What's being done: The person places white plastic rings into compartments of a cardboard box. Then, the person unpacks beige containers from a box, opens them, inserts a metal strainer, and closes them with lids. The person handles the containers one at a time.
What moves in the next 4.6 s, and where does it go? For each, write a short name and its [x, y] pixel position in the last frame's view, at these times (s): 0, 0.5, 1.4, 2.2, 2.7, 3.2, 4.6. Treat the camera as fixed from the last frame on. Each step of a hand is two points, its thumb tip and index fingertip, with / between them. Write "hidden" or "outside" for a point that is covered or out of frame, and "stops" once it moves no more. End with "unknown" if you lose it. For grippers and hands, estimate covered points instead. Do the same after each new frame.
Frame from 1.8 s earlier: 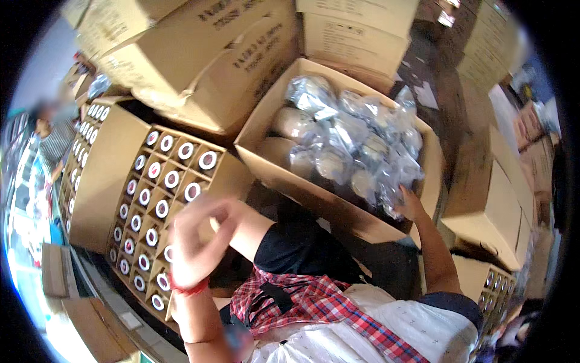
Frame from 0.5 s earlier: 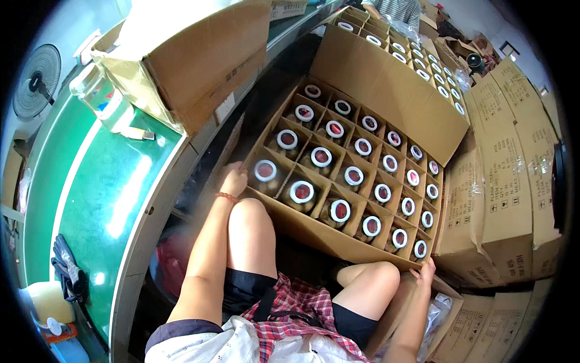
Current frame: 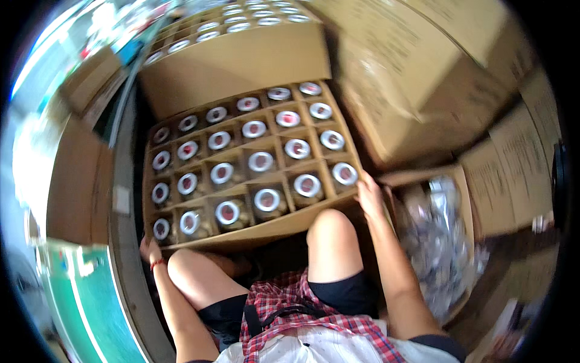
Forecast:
divided cardboard box of glass flask liners: [249, 163] [266, 167] stops
open cardboard box of beige jugs: [430, 240] [430, 240] [420, 251] [412, 265] [410, 250] stops
bunch of clear plastic bags: [435, 240] [435, 240] [435, 240] [450, 299] [454, 290] [443, 286] [448, 284]
left hand: [153, 233]/[151, 229] [134, 209]/[124, 199] [384, 273]/[388, 275] [385, 277]/[391, 274] [403, 310]/[421, 296] [387, 296]/[393, 295] [394, 300]/[404, 297]
right hand: [361, 183]/[360, 170] [411, 285]/[434, 267] [409, 324]/[411, 324] [395, 321]/[402, 317] [413, 306]/[414, 304] [444, 288]/[448, 288] [445, 265]/[452, 259]

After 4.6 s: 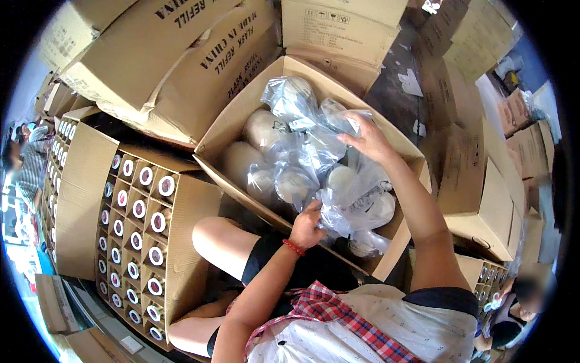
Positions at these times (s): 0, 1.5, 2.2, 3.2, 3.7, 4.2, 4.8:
bunch of clear plastic bags: [335, 177] [310, 169] [324, 199] [301, 181] [262, 173] [214, 157] [198, 174]
left hand: [327, 226]/[333, 214] [305, 189]/[292, 174] [322, 221]/[319, 209] [305, 205]/[273, 174] [195, 201]/[191, 187] [149, 172]/[159, 168] [154, 141]/[150, 143]
right hand: [340, 144]/[347, 128] [323, 171]/[313, 161] [277, 183]/[262, 152] [291, 158]/[293, 158] [266, 248]/[252, 187] [179, 183]/[177, 172] [164, 152]/[164, 141]

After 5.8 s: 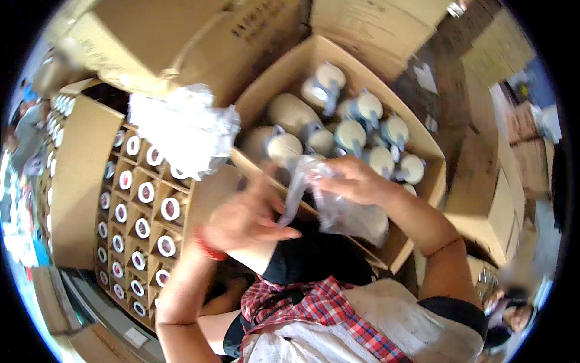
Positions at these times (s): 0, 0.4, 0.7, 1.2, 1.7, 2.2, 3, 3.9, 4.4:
bunch of clear plastic bags: [186, 129] [181, 124] [185, 118] [161, 134] stops
single clear plastic bag: [331, 195] [234, 104] hidden hidden hidden hidden hidden hidden hidden
beige thermos jug shell: [376, 228] [376, 228] [376, 228] [376, 228] [369, 231] [219, 274] [209, 307] [202, 309] [202, 336]
round grey screw-on lid: hidden hidden hidden hidden hidden [182, 284] [163, 288] [170, 292] [181, 323]
left hand: [277, 218]/[278, 180] [160, 118]/[153, 115] [178, 124]/[173, 123] [138, 181]/[118, 177] outside outside [206, 310]/[175, 303] [155, 286]/[169, 275] [168, 330]/[164, 300]
right hand: [319, 186]/[310, 183] [185, 157]/[170, 134] [194, 151]/[185, 138] [381, 245]/[376, 212] [378, 225]/[375, 192] [285, 230]/[265, 219] [170, 293]/[162, 284] [158, 301]/[160, 294] [164, 323]/[168, 319]

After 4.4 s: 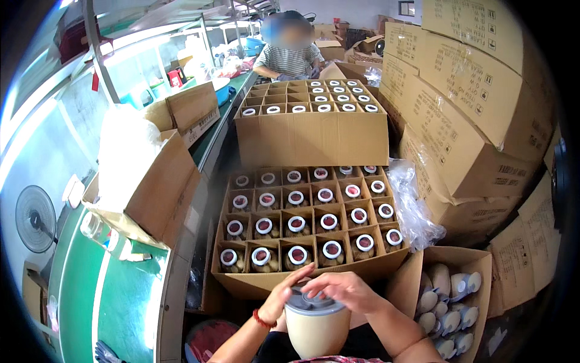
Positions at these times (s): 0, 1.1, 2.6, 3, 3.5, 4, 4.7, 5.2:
beige thermos jug shell: [317, 325] [339, 306] [326, 311] stops
round grey screw-on lid: [315, 300] [344, 281] [256, 243] [260, 219] [251, 228] [272, 218] [272, 235] [289, 237]
silvery glass flask liner with white ring: [393, 240] [393, 240] [390, 234] [395, 204] [301, 229] [324, 245] [326, 283] [323, 290]
left hand: [290, 288]/[310, 271] [318, 280]/[328, 262] [273, 248]/[282, 255] [284, 227]/[300, 219] [274, 216]/[299, 207] [292, 221]/[313, 217] [261, 256]/[265, 245] [281, 260]/[277, 244]
right hand: [327, 287]/[310, 285] [356, 251]/[329, 250] [391, 237]/[394, 234] [400, 200]/[403, 192] [324, 265]/[318, 238] [328, 211]/[327, 219] [346, 294]/[329, 277] [332, 301]/[338, 285]

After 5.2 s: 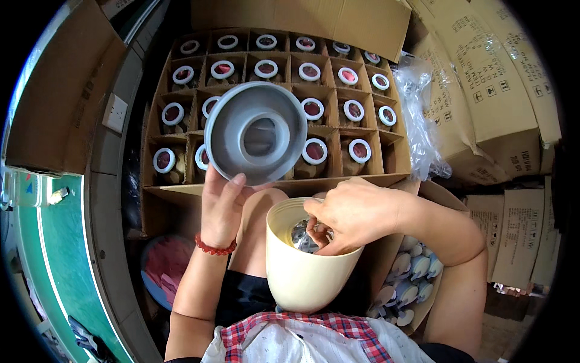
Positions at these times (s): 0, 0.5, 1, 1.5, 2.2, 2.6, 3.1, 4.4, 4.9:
beige thermos jug shell: [311, 259] [311, 259] [316, 273] [314, 280] [314, 273] [322, 288] [328, 286] [322, 289] [329, 296]
round grey screw-on lid: [256, 134] [302, 148] [335, 230] [329, 245] [334, 236] [345, 239] [341, 233] [346, 243] [346, 250]
left hand: [240, 175]/[234, 146] [276, 190]/[271, 155] [280, 211]/[300, 208] [265, 210]/[291, 216] [287, 224]/[299, 232] [363, 250]/[362, 227] [374, 240]/[364, 223] [367, 261]/[357, 246] [307, 151]/[309, 157]
right hand: [320, 252]/[328, 221] [313, 173]/[342, 107] [372, 227]/[350, 220] [371, 256]/[346, 244] [349, 186]/[316, 197] [362, 166]/[314, 181] [367, 166]/[319, 179] [341, 183]/[305, 190] [365, 203]/[355, 180]

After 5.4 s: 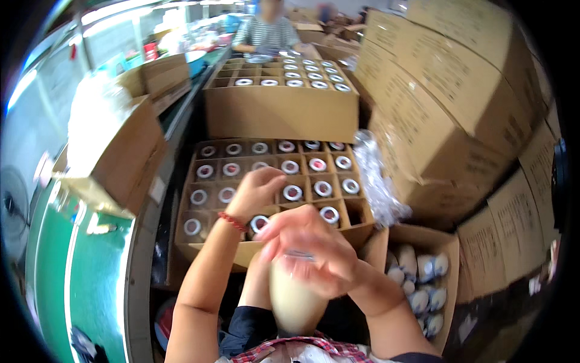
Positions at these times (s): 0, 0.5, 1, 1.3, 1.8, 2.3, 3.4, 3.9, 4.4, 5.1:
left hand: [285, 178]/[285, 178] [284, 168]/[287, 169] [291, 213]/[295, 209] [269, 250]/[275, 248] [276, 310]/[282, 306] outside outside [293, 350]/[309, 345] [294, 328]/[309, 339] [309, 347]/[325, 343]
right hand: [281, 258]/[265, 238] outside [344, 274]/[326, 268] outside outside outside outside [320, 359]/[346, 359] [322, 307]/[331, 306] [353, 253]/[355, 248]

